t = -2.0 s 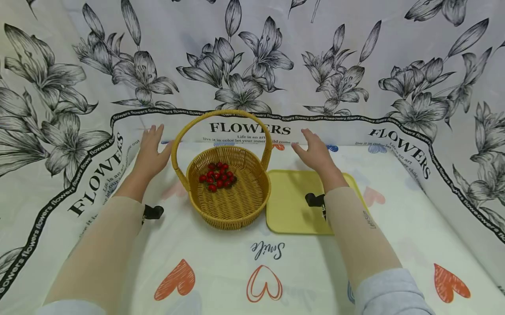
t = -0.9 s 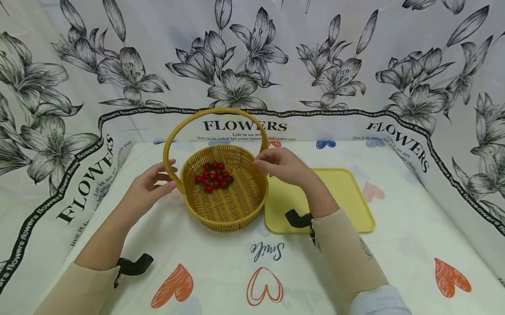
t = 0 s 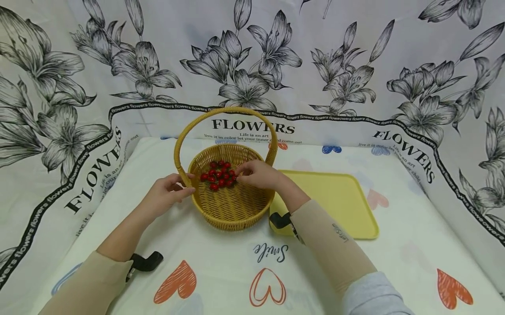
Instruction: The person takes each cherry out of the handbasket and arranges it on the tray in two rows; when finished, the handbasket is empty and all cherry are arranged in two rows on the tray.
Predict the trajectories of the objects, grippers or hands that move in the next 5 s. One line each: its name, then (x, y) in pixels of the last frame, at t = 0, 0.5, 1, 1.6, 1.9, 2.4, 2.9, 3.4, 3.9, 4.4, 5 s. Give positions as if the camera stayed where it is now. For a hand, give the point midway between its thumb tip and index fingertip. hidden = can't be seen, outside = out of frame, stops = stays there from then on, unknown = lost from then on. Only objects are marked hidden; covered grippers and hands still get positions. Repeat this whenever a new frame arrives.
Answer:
dark red cherry: (235, 178) (235, 177) (235, 178) (248, 167) (262, 163) (283, 159) (291, 161) (279, 169) (275, 172) stops
right hand: (230, 177) (228, 182) (229, 180) (242, 170) (257, 166) (279, 162) (285, 164) (274, 171) (271, 174) (271, 172) (283, 156)

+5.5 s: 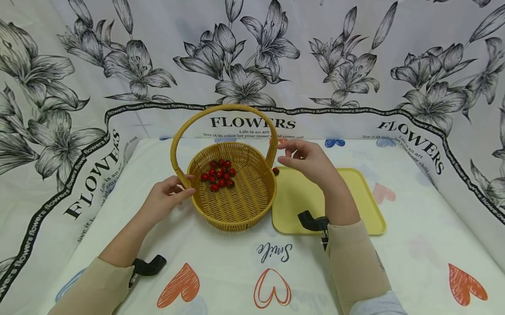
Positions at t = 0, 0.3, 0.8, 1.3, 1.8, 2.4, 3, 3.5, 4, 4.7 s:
red cherry: (230, 183) (230, 183) (230, 183) (228, 182) (229, 181) (227, 180) (238, 176) (270, 162) (292, 157) (290, 165)
right hand: (273, 154) (252, 165) (225, 181) (220, 181) (221, 186) (219, 186) (233, 179) (265, 165) (287, 159) (285, 166)

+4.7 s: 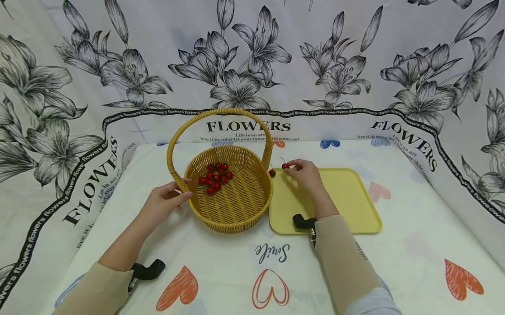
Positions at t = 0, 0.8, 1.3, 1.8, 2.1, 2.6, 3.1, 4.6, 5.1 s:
red cherry: (210, 190) (210, 190) (210, 190) (210, 190) (210, 190) (210, 190) (207, 186) (209, 182) (237, 166)
right hand: (281, 167) (280, 173) (285, 165) (276, 156) (255, 162) (205, 180) (196, 186) (202, 186) (229, 168)

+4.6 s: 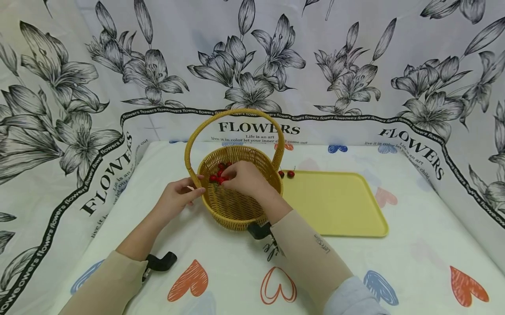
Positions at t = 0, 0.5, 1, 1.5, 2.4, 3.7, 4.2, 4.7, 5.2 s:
red cherry: (222, 179) (251, 165) (275, 160) (305, 157) (303, 171) stops
right hand: (216, 183) (244, 167) (268, 161) (299, 157) (299, 173) (300, 149) (291, 142) (261, 153) (219, 172)

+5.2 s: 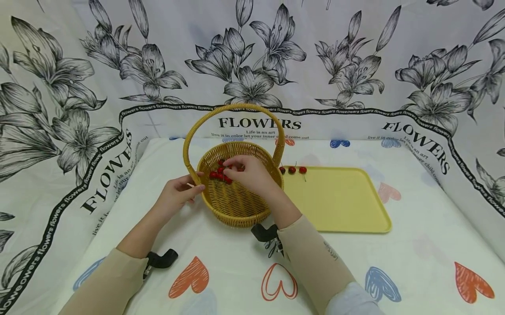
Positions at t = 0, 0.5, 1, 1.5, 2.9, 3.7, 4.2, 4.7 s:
red cherry: (227, 179) (227, 180) (228, 181) (228, 178) (300, 152) (320, 160) (315, 167) (313, 170)
right hand: (218, 169) (214, 176) (221, 183) (220, 180) (293, 154) (314, 160) (309, 169) (310, 169)

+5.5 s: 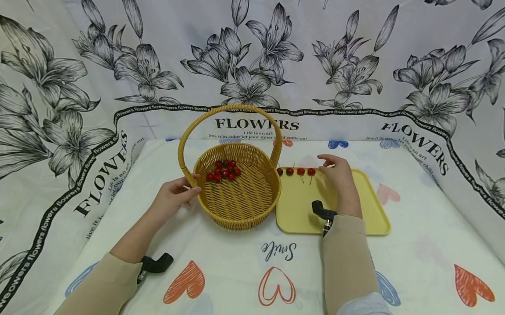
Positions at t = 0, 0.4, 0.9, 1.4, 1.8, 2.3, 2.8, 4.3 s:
red cherry: (231, 177) (231, 177) (231, 177) (231, 177) (231, 177) (231, 177) (229, 179) (256, 167)
right hand: (314, 161) (313, 147) (288, 142) (248, 156) (225, 165) (222, 174) (222, 180) (249, 170)

